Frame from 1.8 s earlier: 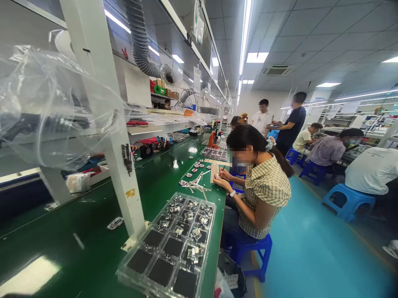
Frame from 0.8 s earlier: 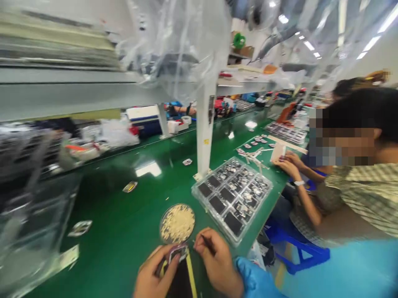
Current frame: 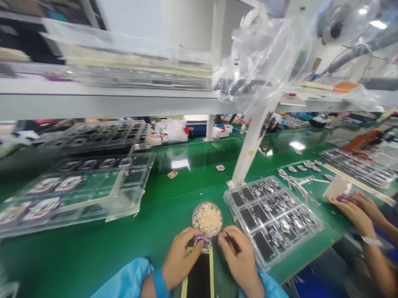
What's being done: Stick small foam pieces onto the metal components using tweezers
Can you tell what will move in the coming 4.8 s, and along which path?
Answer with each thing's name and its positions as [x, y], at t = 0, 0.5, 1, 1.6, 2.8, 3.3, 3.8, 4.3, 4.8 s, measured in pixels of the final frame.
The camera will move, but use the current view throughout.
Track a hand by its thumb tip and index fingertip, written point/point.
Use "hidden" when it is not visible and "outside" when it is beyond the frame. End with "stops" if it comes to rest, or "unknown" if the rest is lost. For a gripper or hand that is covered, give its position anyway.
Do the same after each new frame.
black tweezers: [229, 241] [232, 239] [235, 243] [218, 238] [220, 262] [220, 253] [223, 255] [272, 206] [265, 188]
purple metal watch case: [203, 243] [156, 199] stops
left hand: [201, 236]/[204, 238] [159, 191]/[156, 182] [161, 187]/[158, 182] [183, 272]/[196, 246] [189, 256]/[195, 248] [188, 252]/[194, 246] [187, 253]/[194, 244] [191, 264]/[190, 250] [191, 256]/[189, 253]
right hand: [221, 237]/[220, 240] [226, 246]/[223, 249] [225, 249]/[224, 245] [206, 245]/[207, 242] [204, 260]/[202, 260] [206, 257]/[205, 255] [205, 261]/[207, 262] [262, 204]/[262, 207] [257, 192]/[262, 195]

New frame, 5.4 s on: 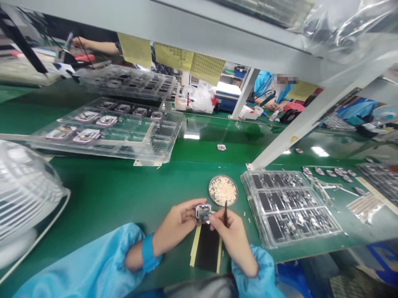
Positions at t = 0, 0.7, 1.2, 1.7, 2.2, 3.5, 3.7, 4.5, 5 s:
black tweezers: [226, 214] [224, 211] [222, 212] [222, 217] [225, 217] [247, 205] [251, 205] [231, 210] [232, 216]
purple metal watch case: [203, 212] [203, 216] [204, 217] [205, 220] [203, 219] [187, 153] [186, 147] stops
purple metal watch case: [221, 147] [221, 147] [221, 147] [221, 147] [221, 147] [221, 147] [215, 147] [203, 214] [203, 214]
left hand: [201, 222]/[207, 201] [204, 220]/[210, 205] [208, 224]/[211, 208] [206, 224]/[210, 217] [202, 220]/[209, 218] [198, 150]/[194, 144] [212, 150]/[207, 145] [203, 212]/[209, 210] [204, 212]/[211, 209]
right hand: [211, 215]/[214, 223] [210, 213]/[215, 225] [209, 216]/[211, 213] [206, 219]/[215, 224] [209, 220]/[213, 216] [241, 204]/[236, 205] [244, 208]/[238, 210] [219, 211]/[219, 209] [221, 215]/[220, 214]

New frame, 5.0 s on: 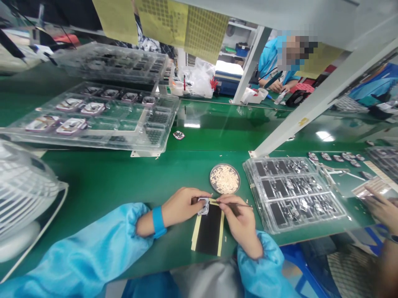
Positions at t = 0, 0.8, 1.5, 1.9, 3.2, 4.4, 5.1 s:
black tweezers: [234, 204] [234, 208] [236, 225] [314, 174] [225, 195] [224, 198] [221, 195]
purple metal watch case: [203, 206] [203, 205] [206, 205] [209, 201] [199, 217] [205, 202] [203, 200]
left hand: [205, 201]/[213, 198] [202, 202]/[213, 197] [204, 202]/[212, 197] [206, 196]/[207, 191] [208, 200]/[206, 209] [206, 207]/[209, 191] [208, 207]/[210, 190]
right hand: [223, 204]/[221, 203] [220, 208]/[218, 205] [223, 227]/[221, 228] [306, 174]/[300, 175] [212, 198]/[213, 197] [211, 202]/[216, 206] [210, 200]/[213, 194]

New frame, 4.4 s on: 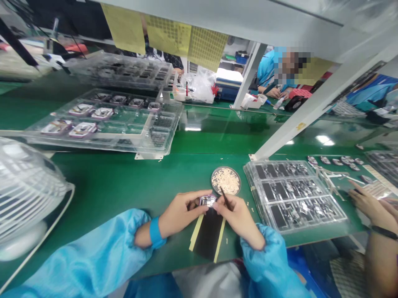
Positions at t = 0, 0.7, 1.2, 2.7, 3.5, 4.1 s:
black tweezers: [226, 199] [222, 197] [220, 205] [214, 203] [214, 204] [246, 195]
purple metal watch case: [208, 201] [207, 200] [206, 205] [202, 205] [200, 204] [197, 191]
small screen module with circuit board: [210, 200] [207, 200] [207, 205] [203, 206] [202, 205] [198, 191]
left hand: [208, 208]/[211, 193] [210, 208]/[211, 191] [209, 208]/[212, 199] [203, 206]/[209, 205] [202, 206]/[209, 201] [196, 193]/[201, 185]
right hand: [213, 203]/[218, 208] [212, 201]/[215, 196] [205, 206]/[211, 206] [208, 206]/[206, 204] [208, 206]/[205, 203] [240, 193]/[239, 195]

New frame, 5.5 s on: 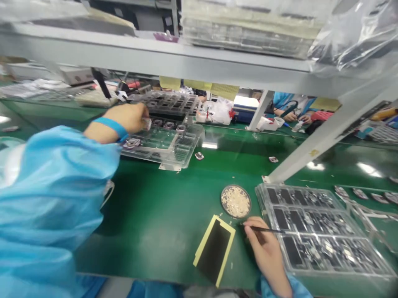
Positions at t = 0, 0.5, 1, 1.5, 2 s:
black tweezers: [262, 229] [256, 216] [241, 219] [249, 229] [241, 231]
purple metal watch case: hidden [212, 211] [210, 219] stops
right hand: [248, 229]/[246, 226] [240, 218]/[239, 218] [228, 219]/[229, 218] [237, 225]/[237, 225] [229, 226]/[227, 224]

